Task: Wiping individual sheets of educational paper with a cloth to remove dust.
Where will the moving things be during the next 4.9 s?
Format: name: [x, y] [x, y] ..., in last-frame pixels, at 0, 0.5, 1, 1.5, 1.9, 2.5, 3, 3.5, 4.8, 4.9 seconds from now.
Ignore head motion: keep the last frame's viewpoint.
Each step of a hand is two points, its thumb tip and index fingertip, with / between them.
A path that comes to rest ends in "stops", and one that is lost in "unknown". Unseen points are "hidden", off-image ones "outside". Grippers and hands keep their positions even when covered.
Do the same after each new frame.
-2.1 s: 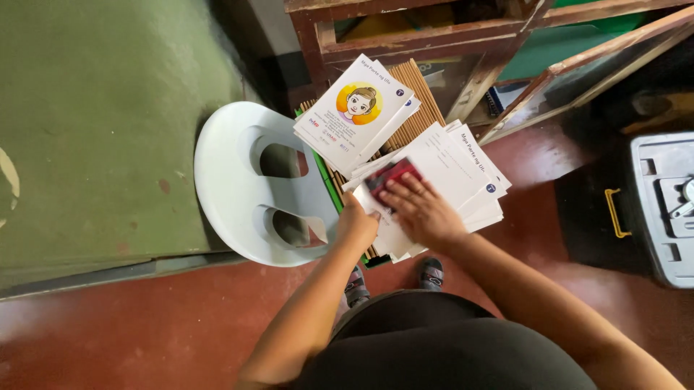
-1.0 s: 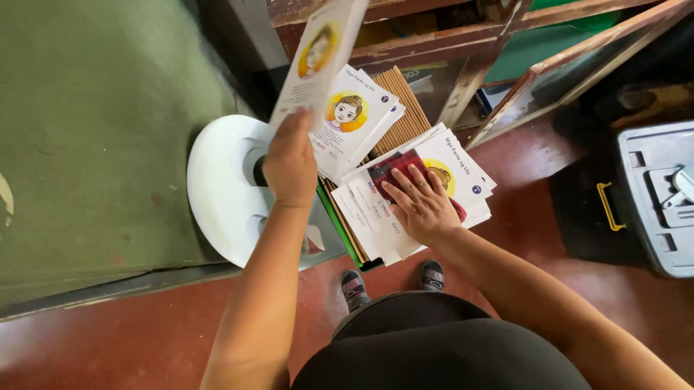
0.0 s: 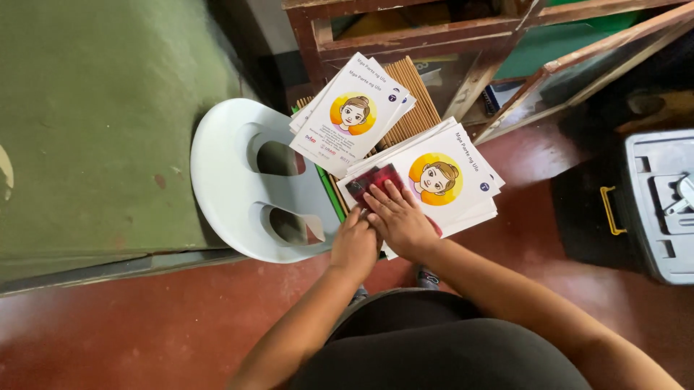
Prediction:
red plaid cloth: [380, 190] [466, 149] [398, 183] [389, 179] [470, 150] [503, 204] [502, 205] [534, 185] [378, 191] [390, 181]
left hand: [382, 228]/[377, 219] [387, 230]/[381, 212] [385, 229]/[381, 215] [386, 230]/[381, 213] [385, 229]/[381, 211] [388, 249]/[387, 213] [395, 232]/[397, 215] [355, 186]/[363, 190] [368, 215]/[352, 200] [372, 214]/[352, 197]
right hand: [369, 217]/[364, 195] [443, 177]/[448, 151] [402, 212]/[391, 200] [385, 206]/[376, 181] [455, 174]/[456, 149] [512, 192]/[516, 177] [512, 188]/[513, 176] [557, 172]/[552, 160] [378, 223]/[367, 199] [388, 213]/[377, 189]

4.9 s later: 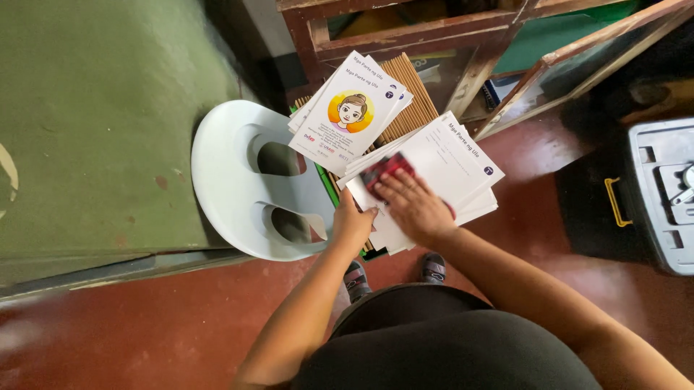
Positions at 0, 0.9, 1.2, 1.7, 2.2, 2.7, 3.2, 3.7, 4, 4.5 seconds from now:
red plaid cloth: [391, 177] [440, 154] [439, 154] [436, 150] [434, 151] [406, 168] [443, 177] [410, 166] [396, 168] [448, 207]
white sheet with girl's face: [416, 182] [340, 68] [354, 36] [345, 116] stops
left hand: [373, 210]/[354, 193] [302, 113]/[297, 94] [309, 89]/[324, 75] [320, 170]/[334, 158] [388, 216]/[381, 195] [390, 213]/[376, 208] [385, 213]/[358, 184] [388, 217]/[362, 187] [395, 226]/[363, 188] [384, 236]/[359, 188]
right hand: [389, 209]/[378, 185] [419, 181]/[423, 153] [419, 181]/[421, 154] [416, 182]/[419, 154] [416, 182]/[418, 154] [400, 197]/[393, 174] [438, 209]/[429, 187] [404, 198]/[395, 172] [390, 200]/[382, 176] [459, 240]/[443, 224]

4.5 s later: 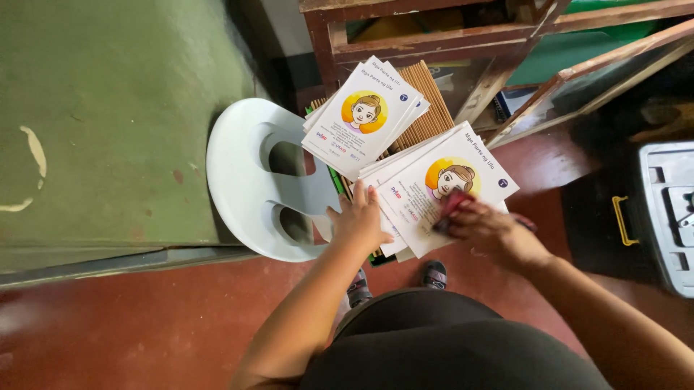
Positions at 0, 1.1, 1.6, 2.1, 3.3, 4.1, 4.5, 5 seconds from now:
red plaid cloth: [460, 212] [494, 175] [510, 199] [561, 171] [461, 143] [474, 153] [459, 161] [461, 160]
white sheet with girl's face: [444, 191] [444, 191] [449, 183] [478, 157] [427, 193] [411, 182] [355, 77] [362, 118]
left hand: [392, 238]/[370, 189] [391, 237]/[369, 187] [425, 254]/[424, 210] [406, 184]/[412, 161] [380, 208]/[360, 182] [368, 190]/[361, 181] [325, 118]/[320, 107] [342, 178]/[354, 165]
right hand: [469, 246]/[454, 230] [487, 183]/[500, 161] [517, 176]/[526, 165] [614, 162]/[594, 150] [435, 175]/[440, 144] [454, 180]/[456, 156] [425, 200]/[435, 168] [427, 199]/[436, 167]

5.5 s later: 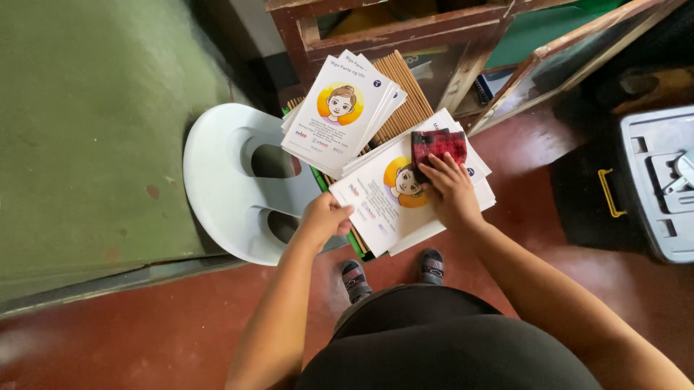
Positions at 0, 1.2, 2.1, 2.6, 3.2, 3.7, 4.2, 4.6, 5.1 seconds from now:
red plaid cloth: [439, 152] [367, 184] [510, 174] [538, 139] [426, 156] [392, 192] [498, 143] [418, 164] [419, 166]
white sheet with girl's face: [397, 190] [413, 184] [417, 182] [425, 176] [412, 192] [412, 192] [413, 175] [296, 106] [324, 121]
left hand: [352, 206]/[344, 207] [358, 201]/[354, 205] [367, 199]/[359, 201] [385, 219]/[389, 216] [379, 231]/[380, 232] [381, 232]/[379, 232] [348, 203]/[347, 203] [266, 167]/[263, 171] [295, 158]/[284, 165]
right hand: [422, 187]/[421, 162] [379, 211]/[365, 189] [528, 172]/[527, 166] [555, 151]/[545, 141] [417, 194]/[413, 166] [393, 235]/[384, 208] [503, 161]/[507, 143] [404, 210]/[404, 178] [404, 213]/[403, 180]

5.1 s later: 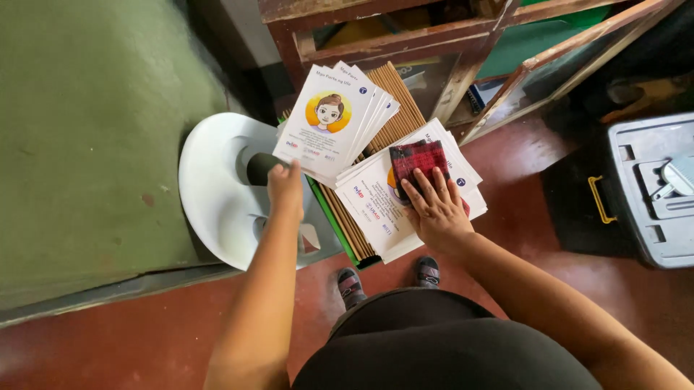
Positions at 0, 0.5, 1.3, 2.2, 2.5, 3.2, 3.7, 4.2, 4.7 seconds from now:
red plaid cloth: [420, 166] [418, 165] [445, 131] [393, 181] [404, 198] [494, 187] [538, 155] [373, 208] [384, 180]
white sheet with girl's face: [410, 191] [410, 191] [410, 191] [410, 191] [410, 191] [409, 190] [438, 177] [429, 190] [426, 189]
left hand: [296, 159]/[284, 167] [363, 227]/[336, 201] [362, 223]/[337, 199] [362, 224]/[340, 196] [365, 223]/[343, 206] [359, 208]/[350, 211] [396, 216]/[402, 213] [384, 241]/[385, 244] [384, 234]/[386, 237]
right hand: [406, 213]/[404, 180] [405, 214]/[403, 183] [439, 158]/[437, 132] [402, 209]/[390, 190] [421, 226]/[409, 211] [499, 188]/[499, 171] [554, 159]/[553, 143] [392, 227]/[377, 213] [392, 211]/[385, 182]

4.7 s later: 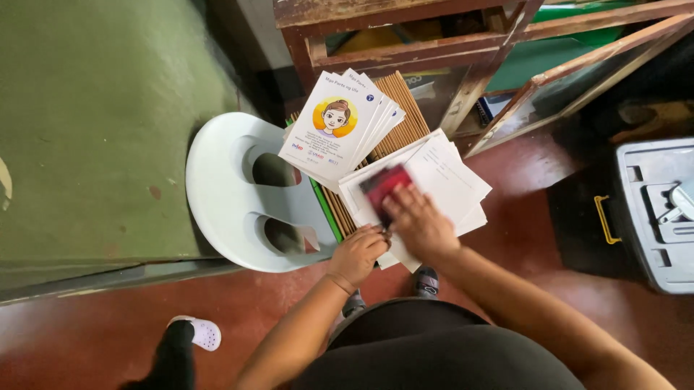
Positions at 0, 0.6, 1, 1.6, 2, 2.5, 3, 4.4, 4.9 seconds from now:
red plaid cloth: [388, 191] [503, 166] [449, 178] [401, 199] [404, 197] [379, 196] [413, 163] [482, 235] [488, 255]
white sheet with girl's face: [429, 202] [426, 182] [336, 128] [331, 128] [337, 131] stops
left hand: [385, 244]/[387, 247] [379, 226]/[388, 219] [319, 180]/[310, 171] [304, 157]/[293, 156] [347, 205]/[349, 192] [363, 234]/[366, 234] [364, 236]/[375, 225] [375, 243]/[384, 225] [384, 251]/[397, 243]
right hand: [395, 222]/[390, 193] [508, 182]/[507, 163] [469, 197]/[458, 174] [410, 233]/[406, 208] [406, 231]/[406, 207] [389, 214]/[383, 200] [399, 183]/[410, 158] [474, 253]/[477, 234] [501, 250]/[506, 243]

